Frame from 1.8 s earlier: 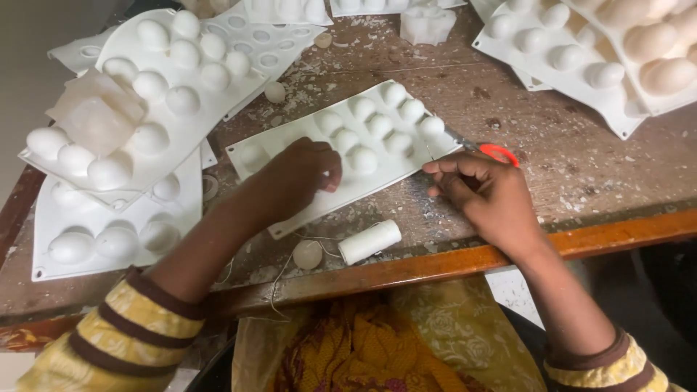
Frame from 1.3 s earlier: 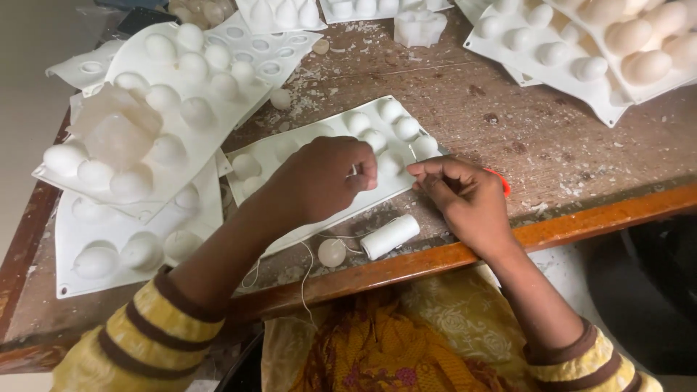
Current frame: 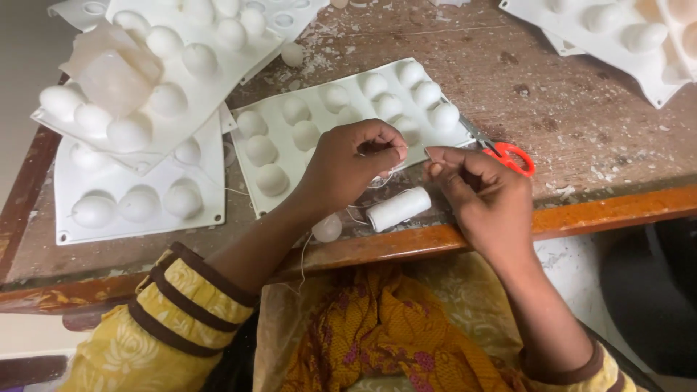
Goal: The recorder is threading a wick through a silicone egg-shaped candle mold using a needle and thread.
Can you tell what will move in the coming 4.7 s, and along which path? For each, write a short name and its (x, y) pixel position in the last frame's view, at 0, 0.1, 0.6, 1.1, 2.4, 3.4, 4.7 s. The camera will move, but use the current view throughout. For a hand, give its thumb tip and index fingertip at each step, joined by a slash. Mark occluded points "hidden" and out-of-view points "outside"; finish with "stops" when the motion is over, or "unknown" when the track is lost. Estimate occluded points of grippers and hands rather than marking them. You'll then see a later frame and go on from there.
white wick thread: (383, 176) (387, 172) (383, 170) (384, 175) (383, 180) (381, 181) (377, 196)
left hand: (401, 154)/(402, 152) (400, 152)/(402, 148) (398, 155)/(402, 153) (398, 156)/(401, 154) (397, 158)/(400, 157) (398, 159)/(400, 159) (395, 180)/(400, 177)
right hand: (442, 171)/(435, 156) (429, 173)/(430, 160) (426, 175)/(429, 160) (425, 175)/(429, 163) (424, 174)/(428, 163) (428, 174)/(428, 158) (414, 181)/(417, 166)

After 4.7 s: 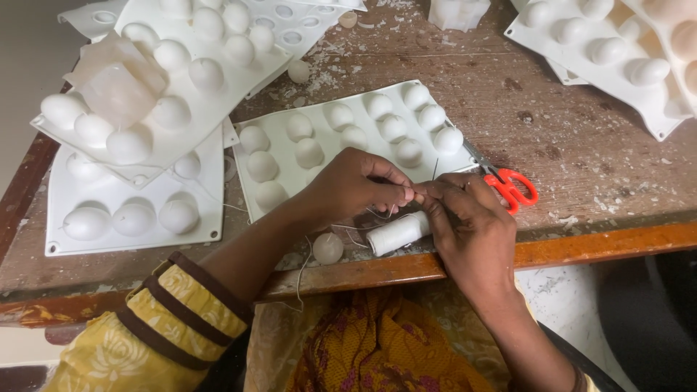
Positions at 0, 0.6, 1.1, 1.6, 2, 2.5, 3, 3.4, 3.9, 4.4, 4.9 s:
long metal needle: (435, 171) (437, 167) (438, 167) (442, 163) (419, 181) (416, 180) (414, 182) (414, 182) (414, 182) (433, 160) (448, 163)
white wick thread: (388, 212) (391, 211) (392, 210) (394, 200) (390, 194) (395, 194) (395, 194) (396, 194) (397, 194) (396, 205) (396, 207)
left hand: (406, 197)/(410, 195) (411, 201)/(415, 191) (408, 201)/(415, 187) (407, 185)/(410, 183) (403, 172)/(406, 170) (403, 172)/(407, 171) (403, 172)/(408, 174) (403, 171)/(407, 173) (405, 174)/(407, 173) (406, 186)/(412, 186) (410, 191)/(413, 189)
right hand: (425, 199)/(428, 185) (419, 195)/(431, 188) (421, 195)/(431, 192) (435, 191)/(439, 182) (426, 197)/(434, 189) (425, 200)/(431, 192) (423, 200)/(432, 191) (419, 201)/(429, 190) (419, 199)/(429, 191) (426, 190)/(425, 168) (425, 193)/(434, 184)

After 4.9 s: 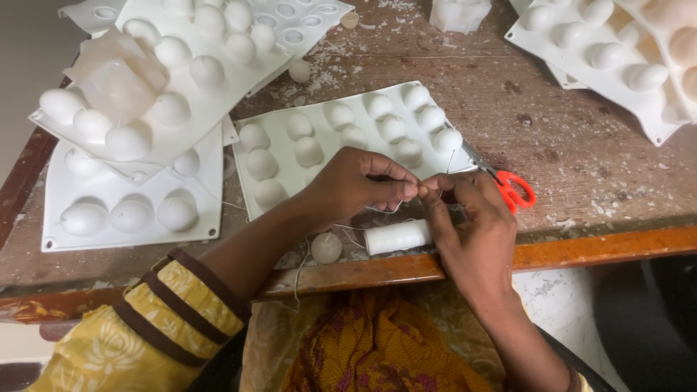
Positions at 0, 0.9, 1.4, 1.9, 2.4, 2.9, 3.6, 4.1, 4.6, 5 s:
long metal needle: (450, 164) (446, 167) (423, 175) (417, 176) stops
white wick thread: (396, 207) (395, 185) (398, 177) (393, 185) (386, 191) (384, 191) (383, 193) (382, 192) (394, 179) (394, 181)
left hand: (411, 192)/(414, 189) (413, 194)/(414, 188) (401, 172)/(409, 169) (399, 166)/(406, 166) (404, 168)/(411, 167) (403, 171)/(410, 166) (404, 170)/(410, 169) (400, 170)/(409, 169) (396, 167)/(395, 162) (404, 170)/(401, 172)
right hand: (426, 194)/(435, 185) (426, 191)/(436, 186) (422, 197)/(444, 173) (421, 199)/(430, 191) (424, 200)/(429, 189) (424, 199)/(431, 191) (424, 199)/(430, 187) (429, 202)/(429, 189) (426, 200)/(431, 195) (425, 199)/(432, 193)

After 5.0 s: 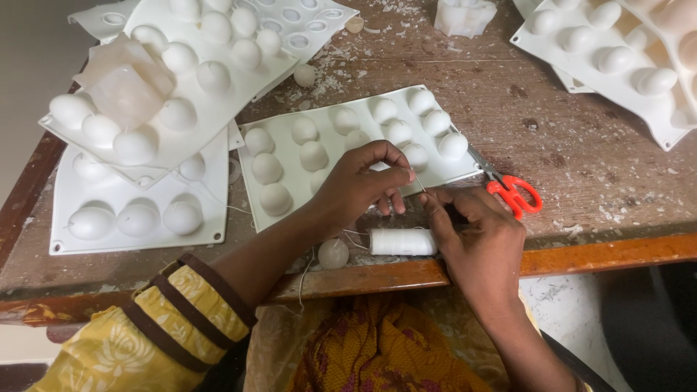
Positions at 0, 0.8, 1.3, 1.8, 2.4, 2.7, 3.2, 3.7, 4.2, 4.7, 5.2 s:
white silicone egg mold: (354, 143) (354, 143) (354, 143) (354, 143) (354, 143) (354, 143) (361, 157) (365, 160) (369, 159) (375, 133) (384, 136)
long metal needle: (420, 184) (424, 181) (429, 181) (448, 174) (466, 151) (457, 153) (442, 159) (422, 165) (408, 184) (400, 174) (397, 177)
white wick thread: (399, 185) (404, 174) (396, 186) (394, 179) (412, 176) (414, 177) (396, 190) (387, 195) (380, 214) (374, 220) (374, 220)
left hand: (408, 174)/(406, 176) (405, 189)/(414, 165) (406, 168)/(413, 170) (404, 166)/(407, 166) (403, 162)/(407, 160) (405, 174)/(407, 169) (358, 107)/(352, 92) (364, 173)/(343, 107) (381, 160)/(363, 124) (387, 118)/(381, 91) (393, 134)/(399, 114)
right hand: (429, 204)/(436, 198) (434, 200)/(441, 190) (452, 196)/(459, 170) (426, 172)/(425, 160) (431, 157)/(429, 151) (430, 160)/(430, 159) (414, 177)/(416, 172) (398, 187)/(399, 186) (398, 209)/(394, 204) (393, 215)/(386, 208) (389, 216)/(384, 209)

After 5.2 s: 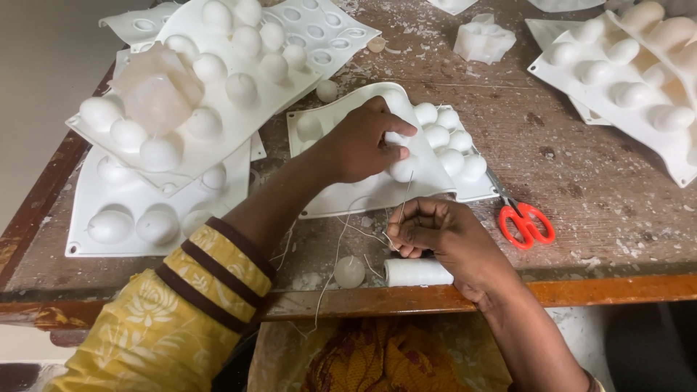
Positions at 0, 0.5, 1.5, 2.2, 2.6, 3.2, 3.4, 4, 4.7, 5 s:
white silicone egg mold: (394, 152) (391, 154) (389, 155) (388, 163) (382, 165) (375, 163) (377, 162) (380, 142) (384, 134) (372, 133)
long metal needle: (407, 194) (406, 197) (405, 195) (412, 199) (411, 186) hidden hidden hidden hidden (393, 115)
white wick thread: (388, 237) (386, 240) (391, 234) (402, 227) (355, 249) (348, 244) (348, 244) (348, 244) (348, 245) (382, 83)
left hand: (404, 151)/(411, 132) (402, 172)/(403, 131) (400, 158)/(402, 141) (406, 167)/(403, 164) (400, 140)/(397, 134) (423, 113)/(403, 113) (419, 187)/(400, 129) (383, 134)/(379, 119) (393, 162)/(379, 137) (389, 154)/(388, 158)
right hand: (398, 232)/(393, 225) (400, 230)/(397, 229) (406, 218)/(398, 217) (410, 206)/(404, 204) (418, 189)/(408, 202) (433, 190)/(438, 148) (425, 201)/(447, 145) (411, 183)/(420, 147) (426, 147)/(424, 146) (456, 122)/(449, 129)

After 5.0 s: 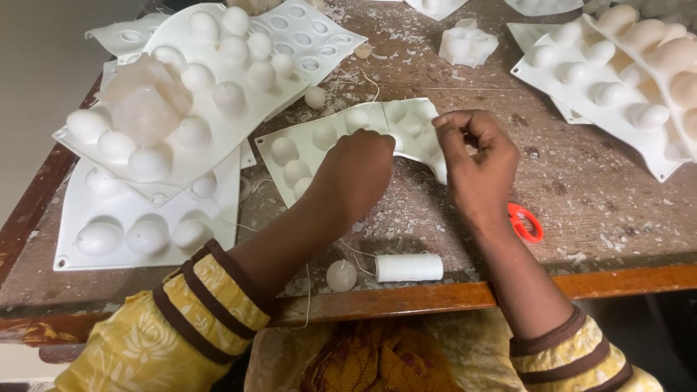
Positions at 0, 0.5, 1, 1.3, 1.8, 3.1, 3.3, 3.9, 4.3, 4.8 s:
long metal needle: (386, 118) hidden hidden hidden hidden (379, 109) (384, 126) (397, 169) (405, 185) (438, 157)
white wick thread: (375, 87) (381, 108) (396, 112) (377, 90) (331, 235) (337, 242) (340, 246) (344, 249) (341, 244) (399, 167)
left hand: (383, 156)/(381, 160) (379, 166)/(380, 175) (388, 162)/(385, 161) (388, 152)/(383, 140) (371, 125)/(380, 96) (378, 154)/(392, 136) (379, 161)/(389, 130) (367, 163)/(385, 138) (374, 168)/(367, 124) (378, 169)/(396, 130)
right hand: (447, 124)/(441, 131) (390, 125)/(392, 129) (403, 132)/(400, 135) (419, 114)/(421, 115) (381, 179)/(385, 181) (389, 151)/(387, 149) (389, 154)/(387, 156) (400, 185)/(408, 188) (412, 202)/(424, 209) (466, 153)/(464, 154)

